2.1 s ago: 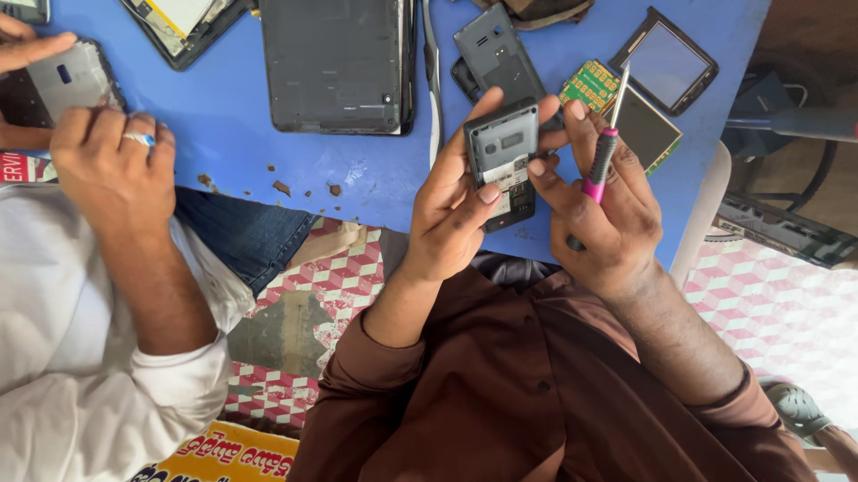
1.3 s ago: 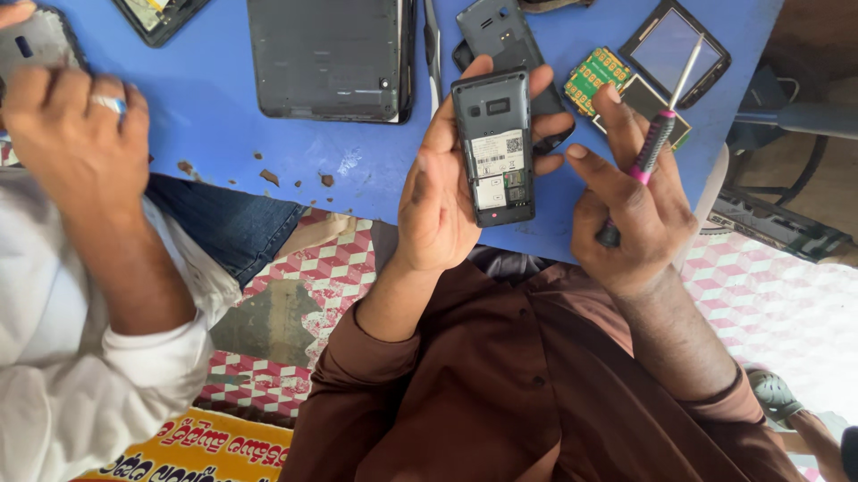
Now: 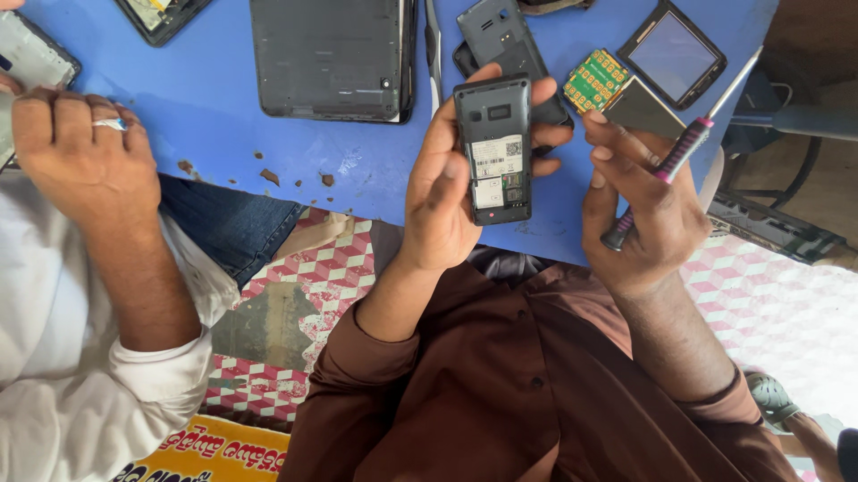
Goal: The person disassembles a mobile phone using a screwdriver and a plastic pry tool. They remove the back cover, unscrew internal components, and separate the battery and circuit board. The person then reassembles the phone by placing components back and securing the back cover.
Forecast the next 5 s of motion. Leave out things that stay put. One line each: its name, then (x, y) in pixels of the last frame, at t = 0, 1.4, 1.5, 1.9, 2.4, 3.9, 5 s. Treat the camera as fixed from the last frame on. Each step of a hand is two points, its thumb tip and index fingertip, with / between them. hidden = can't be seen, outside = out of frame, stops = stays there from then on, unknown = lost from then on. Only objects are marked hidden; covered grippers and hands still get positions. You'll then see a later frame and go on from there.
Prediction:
black mobile phone body: (496, 150) (508, 169) (508, 167) (506, 166) (498, 143) (483, 131) (485, 142)
pink and black screwdriver: (681, 151) (655, 156) (653, 157) (650, 159) (598, 225) (541, 203) (526, 184)
dark plastic inner phone housing: (493, 110) (509, 135) (509, 133) (508, 132) (496, 97) (469, 84) (464, 99)
left hand: (450, 166)/(490, 80) (534, 178)/(519, 142) (536, 182)/(520, 138) (536, 177)/(517, 133) (457, 132)/(492, 77) (450, 118)/(484, 81) (469, 130)/(488, 104)
right hand: (602, 156)/(606, 152) (595, 168)/(588, 164) (594, 168)/(588, 164) (593, 178)/(596, 163) (633, 315)/(584, 196) (545, 227)/(532, 193) (519, 217)/(530, 202)

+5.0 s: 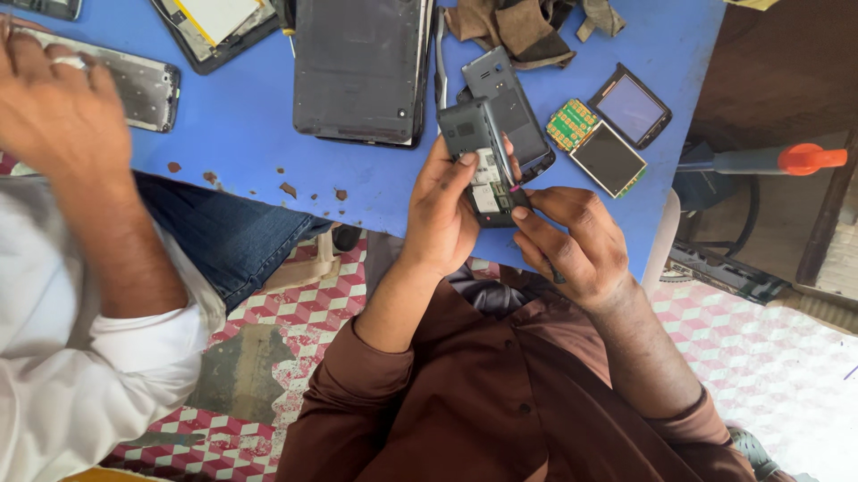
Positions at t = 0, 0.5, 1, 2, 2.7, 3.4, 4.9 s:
black mobile phone body: (484, 163) (486, 171) (482, 166) (490, 170) (491, 168) (497, 168) (524, 183)
pink and black screwdriver: (519, 198) (517, 202) (518, 199) (527, 196) (528, 197) (532, 204) (586, 197)
dark plastic inner phone housing: (468, 127) (472, 132) (465, 129) (470, 134) (471, 133) (479, 133) (525, 145)
left hand: (471, 153)/(488, 133) (473, 157)/(486, 132) (471, 158)/(476, 136) (478, 162)/(484, 148) (476, 161)/(497, 143) (486, 159)/(507, 126) (522, 183)/(520, 132)
right hand: (511, 228)/(522, 211) (513, 232)/(524, 215) (515, 227)/(522, 215) (509, 228)/(523, 214) (512, 233)/(524, 217) (515, 237)/(529, 221) (587, 225)/(586, 203)

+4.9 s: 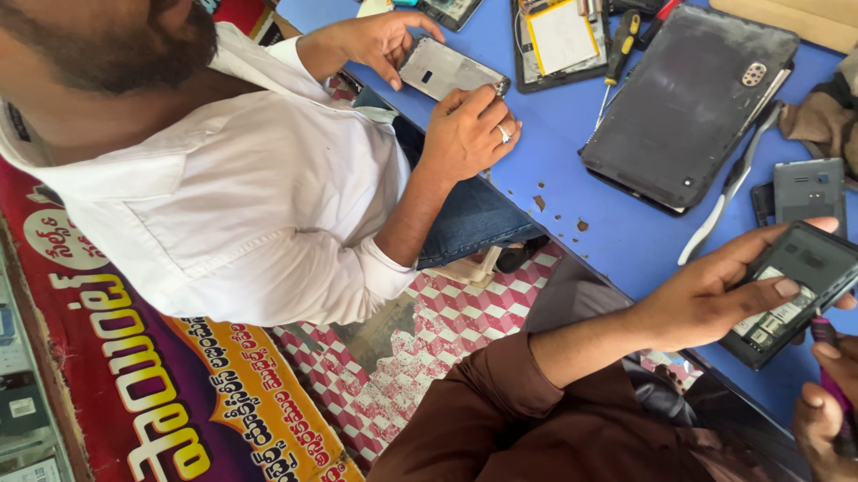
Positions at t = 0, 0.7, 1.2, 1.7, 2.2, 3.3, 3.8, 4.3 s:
black mobile phone body: (788, 295) (784, 315) (791, 315) (789, 305) (801, 294) (831, 299) (849, 331) (855, 340)
pink and black screwdriver: (826, 345) (832, 368) (838, 391) (833, 391) (848, 363) outside outside outside
dark plastic inner phone housing: (814, 260) (801, 270) (812, 275) (815, 277) (828, 263) (850, 295) outside outside
left hand: (789, 293)/(811, 245) (791, 300)/(801, 264) (790, 305)/(795, 238) (821, 334)/(800, 241) (818, 314)/(800, 247) (823, 328)/(846, 258) (825, 357)/outside (823, 355)/outside

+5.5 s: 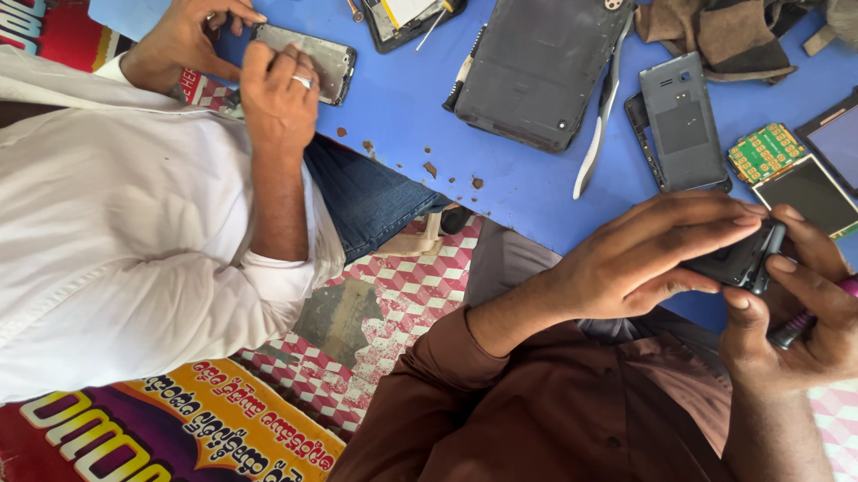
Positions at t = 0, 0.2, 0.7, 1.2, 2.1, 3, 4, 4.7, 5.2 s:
black mobile phone body: (731, 254) (725, 253) (712, 248) (722, 254) (704, 225) (713, 230) (695, 230) (660, 237) (660, 237)
pink and black screwdriver: (811, 316) (806, 320) (808, 310) (831, 286) (804, 333) (813, 319) (829, 301) outside (780, 231)
dark plastic inner phone housing: (740, 254) (738, 257) (738, 261) (733, 257) (723, 223) (739, 230) (719, 229) (555, 200) (554, 188)
left hand: (719, 299)/(749, 226) (720, 294)/(755, 238) (711, 282)/(755, 251) (721, 297)/(750, 228) (716, 250)/(722, 182) (727, 254)/(745, 195) (706, 261)/(725, 203) (559, 234)/(531, 164) (558, 219)/(539, 159)
right hand: (728, 288)/(784, 270) (727, 289)/(782, 270) (716, 289)/(774, 265) (730, 285)/(775, 264) outside/(811, 312) outside/(805, 292) outside/(805, 289) (846, 280)/(849, 257) (662, 270)/(720, 237)

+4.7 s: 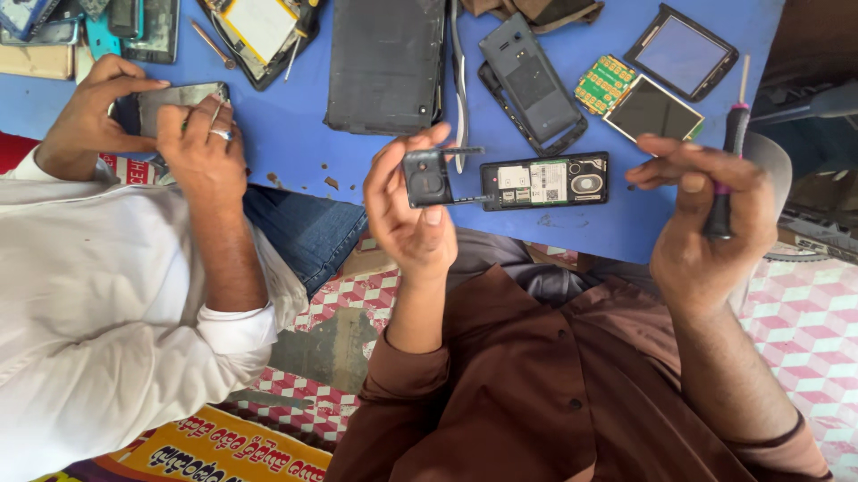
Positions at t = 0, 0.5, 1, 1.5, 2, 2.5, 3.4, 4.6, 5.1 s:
pink and black screwdriver: (732, 150) (635, 146) (614, 157) (698, 152) (716, 169) (622, 150) (612, 184) (607, 206) (605, 209)
dark plastic inner phone housing: (430, 177) (433, 166) (507, 87) (491, 88) stops
left hand: (440, 207)/(399, 149) (449, 193)/(407, 143) (509, 121)/(487, 57) (539, 215)/(513, 163) (546, 212)/(519, 159) (541, 213)/(518, 154) (527, 210)/(513, 147) (524, 211)/(510, 153) (519, 201)/(511, 147)
right hand: (687, 174)/(691, 152) (555, 212)/(588, 167) (557, 217)/(571, 177) (697, 214)/(672, 154) (817, 241)/(696, 149) (564, 201)/(586, 164) (597, 189)/(604, 165) (590, 201)/(583, 191) (589, 207)/(582, 190)

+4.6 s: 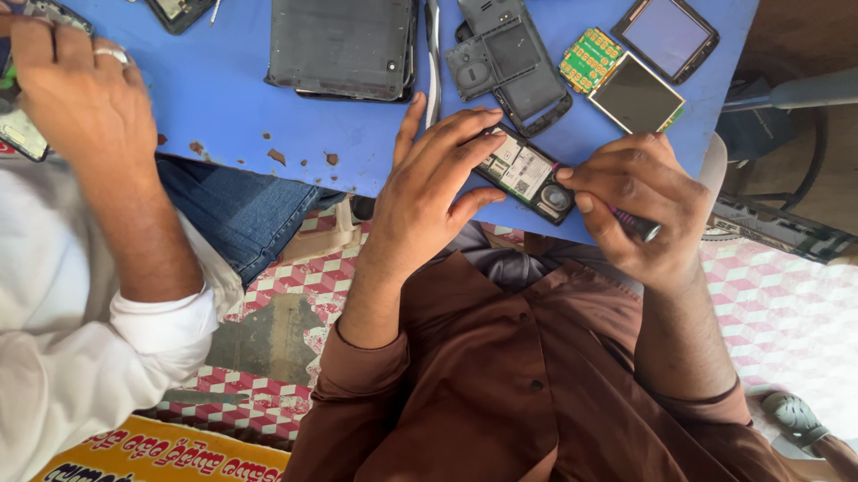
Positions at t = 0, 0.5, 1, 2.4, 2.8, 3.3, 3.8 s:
pink and black screwdriver: (597, 198) (595, 201) (589, 223) (566, 231) (604, 229) (592, 199) (589, 183)
left hand: (506, 202)/(499, 138) (501, 190)/(499, 132) (498, 189)/(500, 125) (502, 189)/(500, 121) (502, 190)/(501, 120) (507, 194)/(499, 113) (506, 205)/(480, 115)
right hand: (578, 193)/(573, 182) (578, 198)/(573, 181) (574, 225)/(570, 207) (549, 248)/(548, 229) (584, 239)/(583, 217) (588, 212)/(586, 182) (582, 195)/(586, 166)

